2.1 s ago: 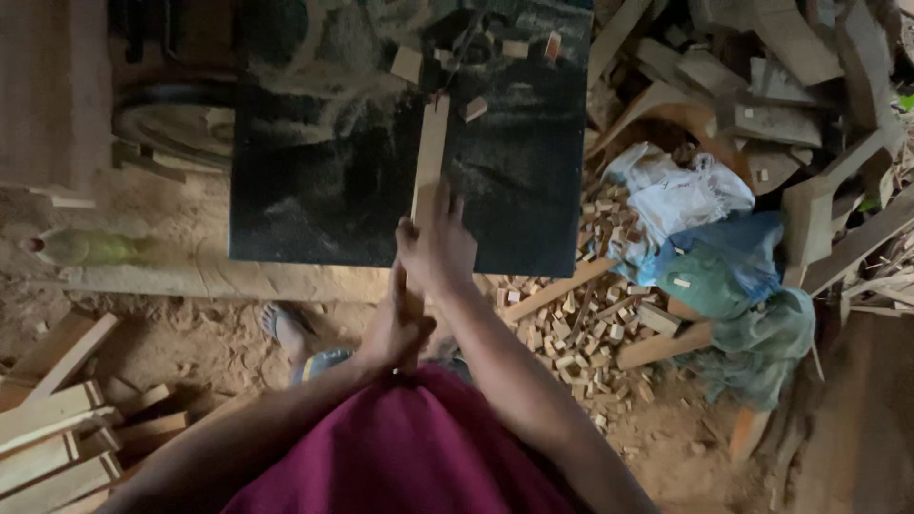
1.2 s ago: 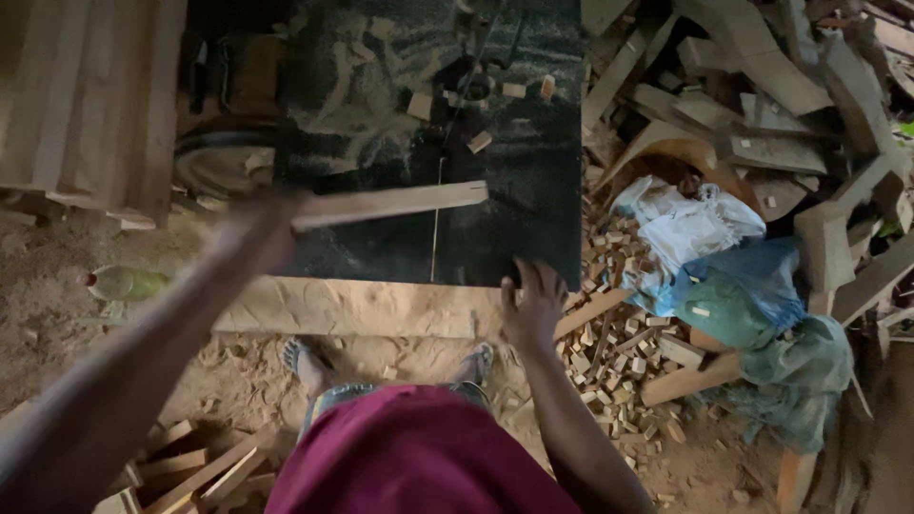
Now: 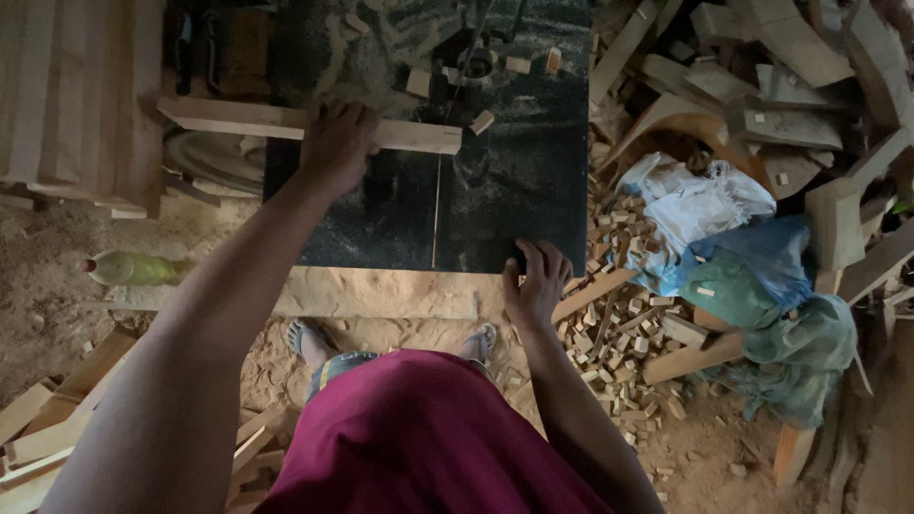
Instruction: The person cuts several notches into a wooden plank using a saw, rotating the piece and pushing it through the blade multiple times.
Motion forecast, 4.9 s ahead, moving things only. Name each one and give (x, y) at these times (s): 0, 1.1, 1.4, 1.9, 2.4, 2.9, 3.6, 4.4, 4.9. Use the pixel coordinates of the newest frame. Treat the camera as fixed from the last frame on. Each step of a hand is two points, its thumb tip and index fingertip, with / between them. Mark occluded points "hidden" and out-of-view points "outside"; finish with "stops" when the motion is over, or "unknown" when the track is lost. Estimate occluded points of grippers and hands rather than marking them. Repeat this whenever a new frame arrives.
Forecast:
pale wooden plank: (308, 126) (309, 121) (308, 121) (308, 118) (311, 114) (310, 114) (337, 215) (400, 342) (156, 491)
left hand: (370, 150)/(372, 118) (375, 143)/(370, 112) (371, 142)/(370, 108) (376, 138)/(374, 104) (373, 136)/(373, 104) (376, 136)/(373, 107) (376, 250)/(380, 227) (349, 368)/(342, 343) (324, 478)/(287, 471)
right hand: (513, 257)/(522, 241) (511, 257)/(520, 240) (511, 257)/(520, 239) (510, 257)/(520, 239) (511, 258)/(519, 242) (511, 258)/(521, 241) (483, 282)/(501, 245) (514, 254)/(525, 232) (470, 121)/(481, 103)

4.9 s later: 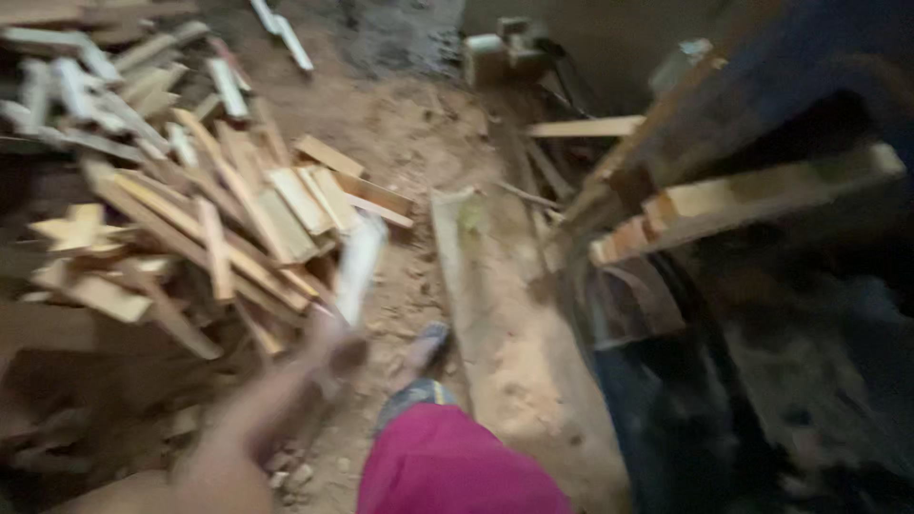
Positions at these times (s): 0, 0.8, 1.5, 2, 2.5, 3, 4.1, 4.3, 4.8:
yellowish wooden plank: hidden (622, 49) (534, 342) (545, 334) (725, 487) outside outside stops
left hand: (397, 410)/(388, 372) (674, 137)/(644, 79) (416, 337)/(433, 310) (438, 278)/(454, 262) (617, 374)/(663, 348) (662, 383)/(686, 363) (740, 389)/(766, 365) stops
right hand: (851, 428)/(884, 434) outside outside (606, 510)/(612, 512) (692, 494)/(746, 493) outside outside stops

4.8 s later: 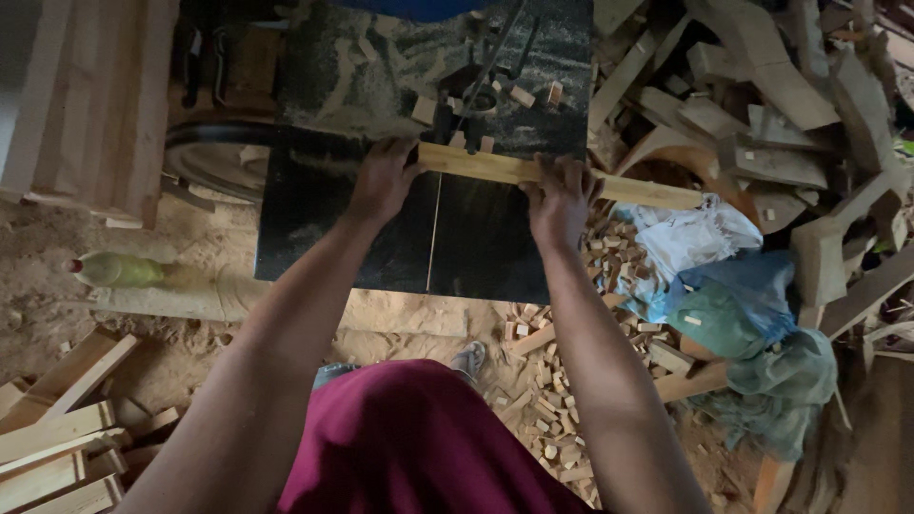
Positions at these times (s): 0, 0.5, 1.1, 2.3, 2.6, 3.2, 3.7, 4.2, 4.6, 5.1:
yellowish wooden plank: (537, 173) (537, 170) (532, 176) (533, 175) (535, 176) (538, 177) (585, 214) (566, 241) (572, 236) (584, 276)
short yellowish offcut: hidden hidden hidden hidden hidden hidden (403, 127) (344, 297) (458, 380) hidden
left hand: (424, 165)/(413, 138) (422, 160)/(413, 133) (416, 156)/(411, 132) (413, 152)/(412, 130) (417, 150)/(414, 130) (403, 152)/(414, 125) (390, 132)/(383, 139) (344, 304)/(339, 295) (460, 412)/(474, 355) (409, 364)/(416, 331)
right hand: (524, 184)/(538, 157) (525, 185)/(538, 155) (527, 185)/(534, 160) (526, 182)/(535, 161) (525, 183)/(536, 162) (530, 187)/(540, 165) (535, 188)/(552, 166) (563, 289)/(595, 247) (554, 237)/(566, 199) (573, 290)/(608, 275)

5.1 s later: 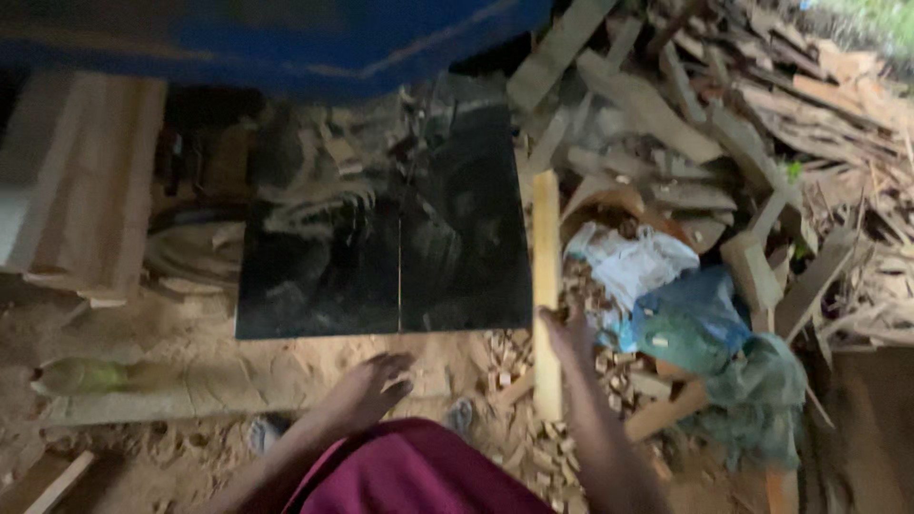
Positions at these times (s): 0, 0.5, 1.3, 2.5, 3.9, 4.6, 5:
yellowish wooden plank: (547, 297) (470, 290) (457, 238) (457, 211) stops
left hand: (409, 387)/(411, 361) (395, 361)/(397, 322) (375, 274)/(366, 257) (383, 246)/(371, 227) (379, 239)/(370, 217) stops
right hand: (541, 310)/(566, 293) (470, 305)/(469, 282) (448, 261)/(471, 223) (443, 227)/(467, 191) (443, 225)/(466, 194) stops

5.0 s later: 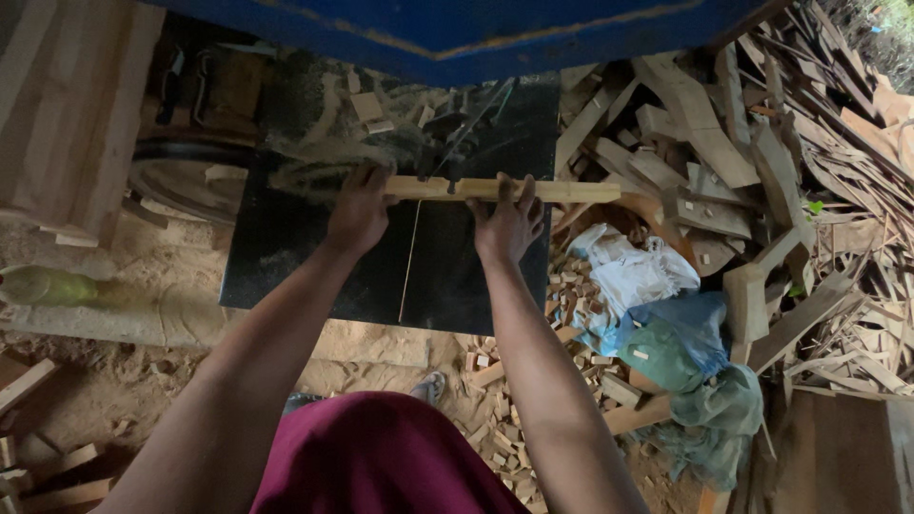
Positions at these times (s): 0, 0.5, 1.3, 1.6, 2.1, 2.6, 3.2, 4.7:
yellowish wooden plank: (488, 188) (489, 188) (493, 187) (550, 208) (468, 342) (433, 345) (427, 313) (428, 301)
left hand: (387, 197)/(390, 169) (388, 195)/(386, 168) (384, 192)/(380, 166) (362, 211)/(354, 197) (537, 412)/(553, 357) (427, 361)/(437, 335) (455, 322)/(405, 264) (442, 294)/(406, 236)
right hand: (469, 201)/(502, 175) (470, 198)/(502, 173) (473, 194)/(506, 169) (533, 210)/(539, 184) (444, 341)/(455, 311) (425, 394)/(453, 350) (443, 389)/(436, 387) (441, 371)/(428, 367)

